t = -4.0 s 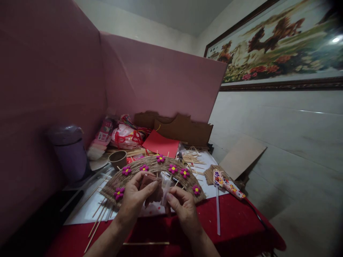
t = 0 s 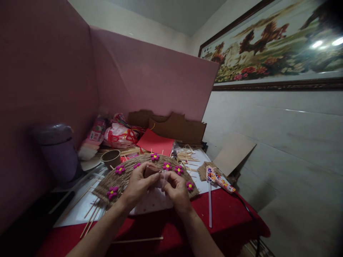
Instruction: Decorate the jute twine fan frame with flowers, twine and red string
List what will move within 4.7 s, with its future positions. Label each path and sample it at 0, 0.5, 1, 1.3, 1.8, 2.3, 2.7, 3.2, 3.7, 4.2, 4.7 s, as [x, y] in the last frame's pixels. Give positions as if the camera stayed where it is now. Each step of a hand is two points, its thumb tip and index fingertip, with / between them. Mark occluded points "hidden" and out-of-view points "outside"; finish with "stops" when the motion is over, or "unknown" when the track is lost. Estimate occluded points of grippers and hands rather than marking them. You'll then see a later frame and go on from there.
left hand: [162, 174]/[157, 171] [158, 171]/[152, 171] [159, 174]/[154, 174] [160, 173]/[155, 174] [158, 169]/[152, 172] [157, 169]/[152, 171] [156, 168]/[150, 170] [155, 168]/[150, 169] [157, 169]/[151, 170] [159, 172]/[154, 173] [156, 168]/[151, 170]
right hand: [160, 179]/[161, 182] [161, 179]/[159, 175] [160, 182]/[159, 181] [160, 182]/[159, 180] [164, 179]/[162, 176] [172, 173]/[171, 173] [171, 176]/[169, 171] [171, 174]/[169, 176] [166, 176]/[163, 173] [166, 175]/[167, 178] [173, 170]/[173, 174]

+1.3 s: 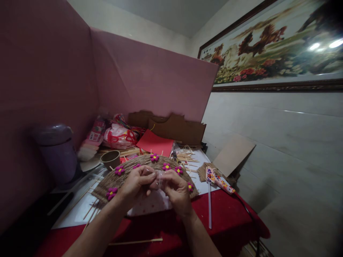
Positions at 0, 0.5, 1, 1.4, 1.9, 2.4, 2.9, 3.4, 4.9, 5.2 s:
small clear plastic bag with brown contents: [155, 181] [154, 178] [155, 178] [153, 176] [153, 176] [154, 177] [155, 179] [154, 176] stops
left hand: [159, 174]/[154, 175] [157, 170]/[151, 173] [157, 170]/[152, 172] [155, 169]/[150, 171] [154, 169]/[149, 170] [156, 169]/[151, 171] [159, 172]/[153, 174] [155, 169]/[150, 171] [159, 172]/[149, 169] [158, 173]/[149, 168]
right hand: [159, 183]/[158, 181] [164, 179]/[162, 177] [171, 174]/[171, 174] [170, 176]/[169, 171] [171, 175]/[169, 177] [165, 177]/[162, 174] [166, 176]/[167, 179] [173, 171]/[173, 175] [164, 178]/[162, 176] [167, 176]/[164, 179]

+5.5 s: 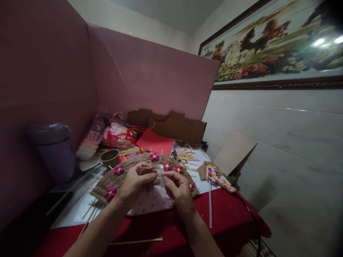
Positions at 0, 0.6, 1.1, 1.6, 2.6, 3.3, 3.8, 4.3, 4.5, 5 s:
small clear plastic bag with brown contents: [154, 176] [153, 176] [153, 185] [156, 179] [156, 177] [156, 179] [156, 180] [152, 183] [150, 183] [150, 186]
left hand: [159, 174]/[151, 169] [158, 173]/[150, 170] [159, 171]/[157, 176] [165, 184]/[164, 178] [165, 182]/[163, 179] [165, 184]/[162, 182] [164, 178]/[161, 186] [159, 173]/[153, 183] [158, 172]/[151, 184] [157, 173]/[150, 185]
right hand: [165, 177]/[161, 177] [165, 176]/[165, 176] [168, 174]/[166, 181] [169, 174]/[168, 173] [167, 178]/[165, 176] [167, 179]/[164, 180] [166, 176]/[167, 182] [166, 179]/[162, 188] [164, 182]/[160, 188] [153, 195]/[160, 194]

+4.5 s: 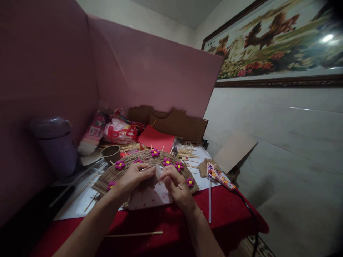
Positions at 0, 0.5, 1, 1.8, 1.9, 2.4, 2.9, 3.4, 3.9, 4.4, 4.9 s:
small clear plastic bag with brown contents: [151, 178] [150, 181] [151, 179] [154, 184] [154, 183] [156, 183] stops
left hand: [159, 168]/[152, 179] [158, 169]/[151, 180] [161, 169]/[154, 178] [161, 172]/[160, 173] [160, 172]/[160, 173] [162, 175]/[163, 175] [161, 171]/[160, 173] [160, 170]/[160, 174] [160, 170]/[160, 172] [160, 173]/[160, 172] [160, 170]/[161, 172]
right hand: [164, 178]/[160, 183] [154, 190]/[161, 189] [161, 178]/[162, 176] [164, 174]/[164, 176] [164, 174]/[164, 176] [164, 175]/[165, 176] [164, 174]/[166, 175] stops

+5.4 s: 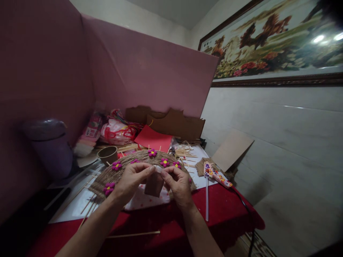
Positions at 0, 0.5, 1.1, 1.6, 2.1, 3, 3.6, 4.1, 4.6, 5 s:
left hand: [155, 168]/[157, 173] [157, 171]/[158, 172] [157, 171]/[157, 176] [158, 173]/[158, 178] [159, 174]/[159, 177] [163, 179]/[160, 180] [163, 180]/[160, 179] [164, 180]/[160, 180] [160, 170]/[158, 173] [161, 170]/[157, 176]

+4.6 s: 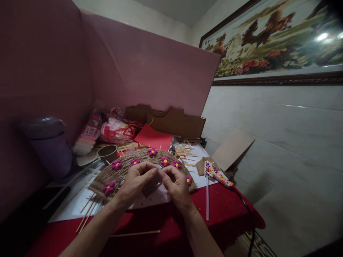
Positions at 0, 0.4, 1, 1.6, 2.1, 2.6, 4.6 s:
small clear plastic bag with brown contents: [152, 183] [152, 184] [152, 183] [152, 183] [150, 180] [150, 181] [101, 167]
left hand: [161, 169]/[158, 172] [161, 170]/[158, 175] [162, 169]/[158, 173] [160, 168]/[157, 172] [156, 163]/[151, 167] [159, 168]/[155, 170] [110, 158]/[104, 159]
right hand: [161, 172]/[161, 176] [161, 173]/[161, 177] [161, 174]/[162, 178] [160, 174]/[161, 179] [160, 173]/[159, 177] [161, 172]/[161, 176] [175, 164]/[170, 161]

